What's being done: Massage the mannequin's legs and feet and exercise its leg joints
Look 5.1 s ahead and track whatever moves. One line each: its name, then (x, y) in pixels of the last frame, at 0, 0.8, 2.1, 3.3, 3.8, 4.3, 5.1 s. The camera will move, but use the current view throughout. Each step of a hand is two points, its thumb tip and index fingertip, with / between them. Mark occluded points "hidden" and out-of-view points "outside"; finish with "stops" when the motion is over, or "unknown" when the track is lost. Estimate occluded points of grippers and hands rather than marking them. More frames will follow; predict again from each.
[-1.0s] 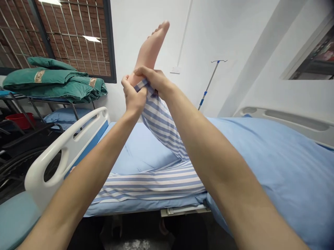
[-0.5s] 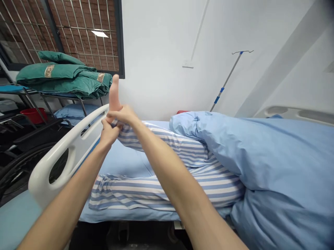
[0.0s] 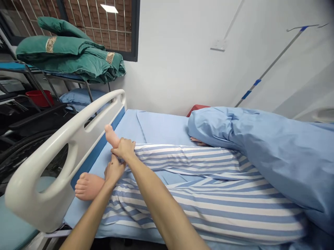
mannequin's right leg in striped pajamas: (180, 159) (178, 163) (173, 161) stops
mannequin's left leg in striped pajamas: (193, 212) (193, 212) (189, 211) hidden (193, 215) (262, 236) (233, 220)
left hand: (124, 160)/(117, 154) (119, 161)/(117, 157) (103, 198)/(105, 198) unknown
right hand: (111, 150)/(120, 143) (127, 142)/(123, 140) (114, 209)/(116, 189) unknown

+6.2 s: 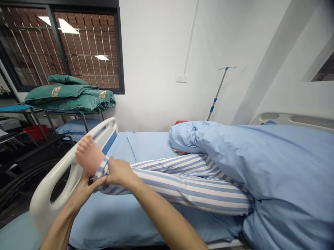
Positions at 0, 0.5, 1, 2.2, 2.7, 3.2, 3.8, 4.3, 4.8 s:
mannequin's right leg in striped pajamas: (167, 165) (167, 165) (167, 165) (167, 165) (167, 165) (167, 165) (167, 165) (167, 165) (151, 164)
mannequin's left leg in striped pajamas: (180, 190) (195, 174) (178, 194) (174, 208) stops
left hand: (106, 174)/(101, 162) (133, 134)/(119, 114) (104, 176)/(101, 169) (96, 201)/(98, 202) unknown
right hand: (102, 183)/(109, 164) (127, 143)/(127, 129) (101, 189)/(106, 170) (135, 194)/(135, 184) (156, 190)/(157, 190) (157, 190)/(158, 192) (156, 190)/(158, 192) (140, 179)/(138, 176) (115, 165)/(114, 165)

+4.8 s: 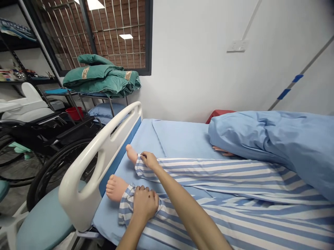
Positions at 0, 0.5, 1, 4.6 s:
mannequin's right leg in striped pajamas: (204, 174) (206, 175) (209, 175) (213, 158)
left hand: (154, 193)/(153, 197) (154, 193)/(153, 198) (154, 193)/(153, 198) (157, 155)/(158, 146)
right hand: (141, 157)/(140, 156) (139, 154)/(140, 153) (147, 163)/(145, 155) (217, 173)/(210, 169)

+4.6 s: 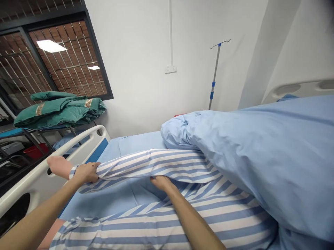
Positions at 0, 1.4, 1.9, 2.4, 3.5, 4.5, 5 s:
mannequin's right leg in striped pajamas: (152, 164) (157, 160) (151, 169) (166, 144) (152, 165) (152, 170) (150, 173)
left hand: (94, 179)/(100, 168) (100, 180)/(103, 170) (93, 182)/(98, 172) (132, 182)/(131, 175) (98, 185)/(98, 178) (105, 181)/(105, 174) (105, 186)/(104, 178)

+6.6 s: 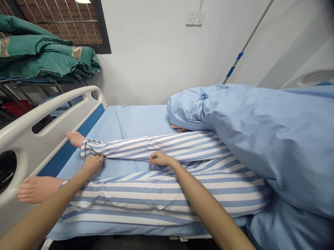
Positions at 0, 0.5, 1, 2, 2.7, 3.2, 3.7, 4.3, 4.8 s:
mannequin's right leg in striped pajamas: (151, 147) (152, 147) (152, 149) (145, 151) stops
mannequin's left leg in striped pajamas: (159, 197) (159, 197) (159, 197) (153, 192) (153, 184) (155, 178) (176, 166) (183, 168) (173, 177)
left hand: (100, 161)/(102, 160) (89, 155)/(90, 157) (93, 166)/(94, 165) (93, 199)/(104, 179) (79, 194)/(94, 180) (64, 193)/(85, 175) (99, 198)/(112, 178) (108, 200)/(117, 184) (65, 194)/(88, 172)
right hand: (150, 164)/(151, 165) (152, 162)/(151, 163) (153, 164)/(152, 166) (156, 158)/(154, 159) (148, 249)/(147, 229) (161, 225)/(163, 215) outside/(186, 214) (199, 245)/(194, 221) (173, 236)/(176, 228)

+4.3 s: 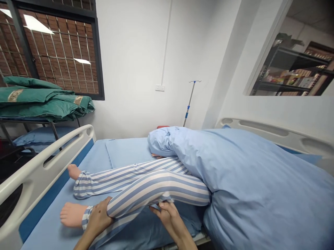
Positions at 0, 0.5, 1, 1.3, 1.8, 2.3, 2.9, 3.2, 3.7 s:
mannequin's left leg in striped pajamas: (162, 186) (156, 195) (150, 200) (155, 190) (164, 174) (163, 186) (154, 199) (160, 191) (164, 186)
left hand: (108, 215)/(114, 202) (84, 204)/(97, 189) (79, 207)/(94, 191) (88, 205)/(101, 188) (122, 212)/(123, 199) (101, 210)/(107, 191) (79, 208)/(93, 192) (92, 209)/(102, 190) (113, 216)/(117, 201)
right hand: (161, 202)/(160, 196) (153, 214)/(155, 211) (146, 219)/(147, 213) (156, 206)/(156, 203) (161, 192)/(158, 184) (157, 203)/(159, 202) (150, 216)/(150, 213) (164, 208)/(163, 205) (163, 203)/(162, 198)

